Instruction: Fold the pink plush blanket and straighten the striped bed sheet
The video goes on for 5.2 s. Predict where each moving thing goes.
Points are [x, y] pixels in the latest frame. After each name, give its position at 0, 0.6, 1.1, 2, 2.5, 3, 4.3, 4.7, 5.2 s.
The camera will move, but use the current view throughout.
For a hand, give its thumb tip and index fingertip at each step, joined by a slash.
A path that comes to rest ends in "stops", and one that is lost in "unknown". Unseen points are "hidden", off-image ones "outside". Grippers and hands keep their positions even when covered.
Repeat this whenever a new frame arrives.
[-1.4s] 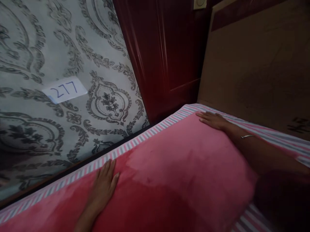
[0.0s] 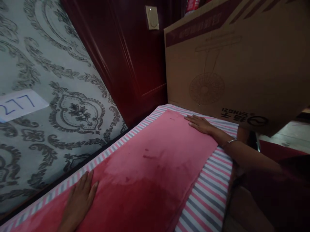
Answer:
left hand: [94, 186]/[91, 173] [95, 186]/[90, 174] [69, 209]/[66, 197] [67, 208]/[67, 195] [70, 207]/[67, 196] outside/[56, 215] outside outside outside
right hand: [188, 124]/[184, 118] [144, 151]/[140, 143] [81, 206]/[80, 190] unknown

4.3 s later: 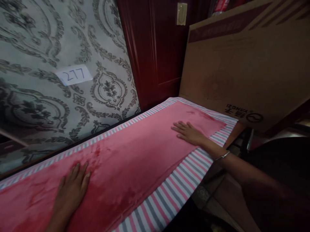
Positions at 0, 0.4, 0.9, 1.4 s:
left hand: [87, 176]/[88, 164] [85, 179]/[88, 170] [88, 183]/[90, 164] [88, 177]/[88, 166]
right hand: [176, 135]/[171, 128] [199, 118]/[197, 113] [182, 118]/[178, 114] [187, 112]/[188, 109]

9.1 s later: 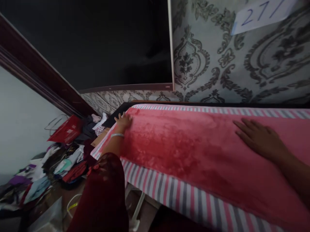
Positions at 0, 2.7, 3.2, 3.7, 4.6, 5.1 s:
pink plush blanket: [218, 151] hidden hidden [276, 175] [285, 179] outside

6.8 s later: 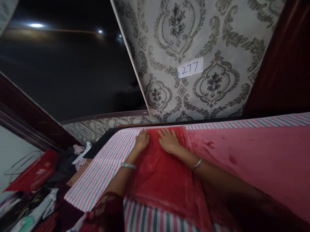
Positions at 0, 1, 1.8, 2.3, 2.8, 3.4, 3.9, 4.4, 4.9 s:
left hand: [148, 137]/[147, 131] [158, 137]/[155, 132] [154, 168]/[151, 154] [153, 168]/[151, 155] [153, 207]/[156, 189] [155, 136]/[151, 130] [158, 138]/[154, 132] [161, 139]/[155, 132] [161, 138]/[156, 131]
right hand: [160, 140]/[159, 132] [194, 156]/[187, 149] [199, 181]/[186, 180] [200, 180]/[186, 178] [201, 196]/[188, 194] [167, 143]/[168, 132] [167, 144]/[170, 135] [173, 137]/[177, 129] [171, 160]/[172, 144]

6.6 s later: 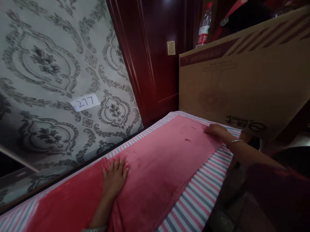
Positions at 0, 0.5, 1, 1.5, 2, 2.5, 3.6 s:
pink plush blanket: hidden [132, 180] [125, 202] [126, 206] [134, 192] [133, 195] [120, 207]
left hand: [125, 168]/[124, 159] [126, 167]/[124, 157] [125, 169]/[128, 164] [130, 147]/[131, 151] [137, 145]/[135, 144] [135, 141]/[135, 143] [123, 153]/[122, 146]

